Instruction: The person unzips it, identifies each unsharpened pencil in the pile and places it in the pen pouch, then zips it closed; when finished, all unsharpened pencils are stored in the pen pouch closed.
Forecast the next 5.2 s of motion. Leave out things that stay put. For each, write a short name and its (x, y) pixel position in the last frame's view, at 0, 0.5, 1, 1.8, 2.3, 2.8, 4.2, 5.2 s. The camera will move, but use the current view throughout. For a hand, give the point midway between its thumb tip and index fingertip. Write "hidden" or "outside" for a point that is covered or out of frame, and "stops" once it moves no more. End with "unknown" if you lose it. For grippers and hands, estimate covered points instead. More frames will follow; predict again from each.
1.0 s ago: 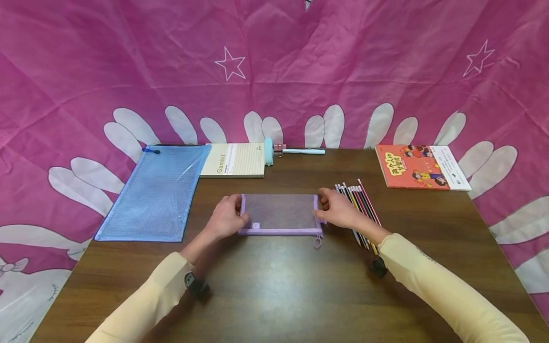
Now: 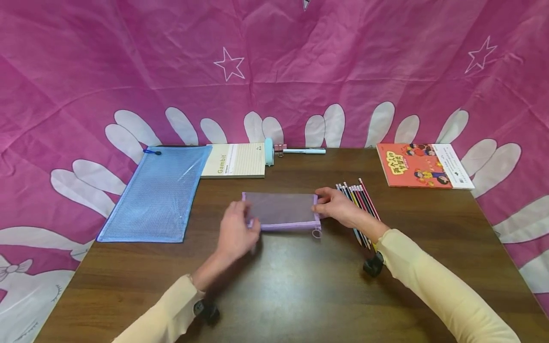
left hand: (257, 217) (307, 238) (308, 229) (310, 230) (309, 224) (304, 228) (236, 229) (241, 241)

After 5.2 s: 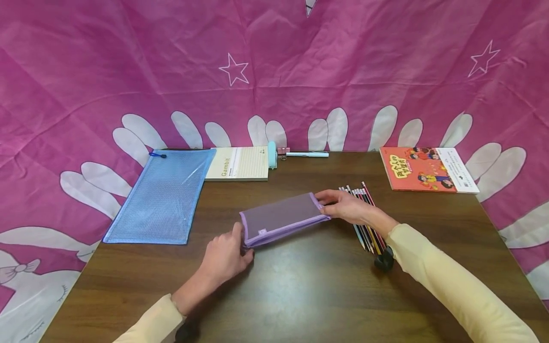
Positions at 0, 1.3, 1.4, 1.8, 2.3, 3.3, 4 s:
left hand: (243, 243) (286, 223) (286, 222) (283, 217) (279, 211) (281, 216) (282, 217)
right hand: (315, 205) (306, 197) (308, 196) (333, 189) (350, 205) (347, 210) (347, 212)

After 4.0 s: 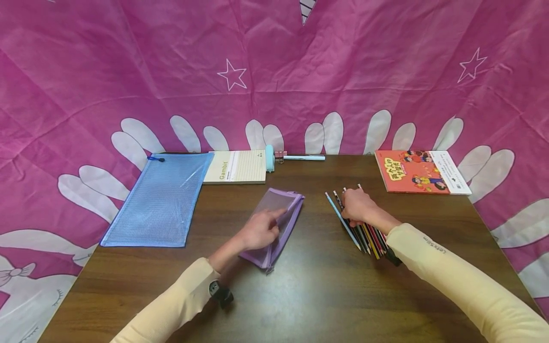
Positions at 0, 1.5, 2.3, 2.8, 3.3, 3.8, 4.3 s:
dark striped unsharpened pencil: (350, 221) (297, 214) hidden hidden hidden hidden hidden
left hand: (280, 219) (282, 215) (277, 208) (273, 202) (277, 206) (282, 211) (282, 212)
right hand: (344, 213) (299, 210) (306, 202) (342, 196) (354, 209) stops

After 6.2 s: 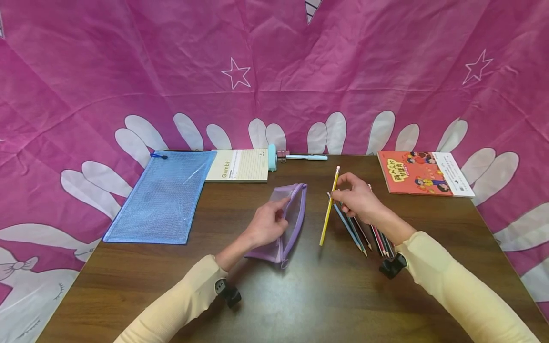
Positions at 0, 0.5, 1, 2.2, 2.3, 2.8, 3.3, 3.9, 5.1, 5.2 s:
yellow unsharpened pencil: (329, 206) (303, 209) (294, 211) hidden hidden hidden hidden hidden hidden hidden
dark striped unsharpened pencil: hidden hidden (370, 224) (370, 224) (370, 224) (370, 224) (368, 224) (363, 222) (321, 199) (315, 201)
right hand: (332, 191) (309, 195) (296, 205) (362, 208) (363, 209) (362, 210) (358, 210) (356, 207) (324, 186) (319, 187)

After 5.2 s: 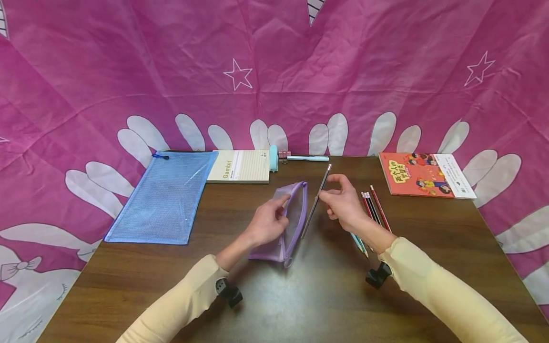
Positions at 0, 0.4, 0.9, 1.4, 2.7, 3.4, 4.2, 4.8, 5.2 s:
dark striped unsharpened pencil: (316, 202) (302, 208) (295, 215) (291, 216) hidden hidden hidden hidden hidden
black striped unsharpened pencil: hidden hidden hidden hidden (381, 227) (381, 227) (379, 225) (373, 213) (356, 203)
right hand: (321, 188) (306, 195) (298, 207) (301, 208) (371, 208) (374, 213) (370, 212) (368, 200) (356, 190)

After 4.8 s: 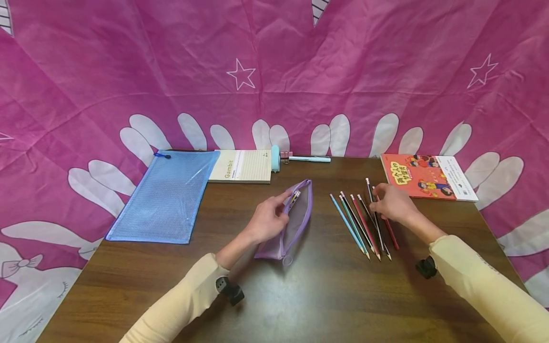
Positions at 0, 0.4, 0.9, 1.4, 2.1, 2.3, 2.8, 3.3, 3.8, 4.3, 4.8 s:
black striped unsharpened pencil: (375, 214) (358, 204) (338, 201) (318, 199) (300, 210) (300, 212) (298, 213) (293, 215) (290, 216) hidden hidden
right hand: (370, 201) (358, 191) (340, 188) (323, 188) (302, 205) (301, 207) (304, 207) (333, 196) (381, 203) stops

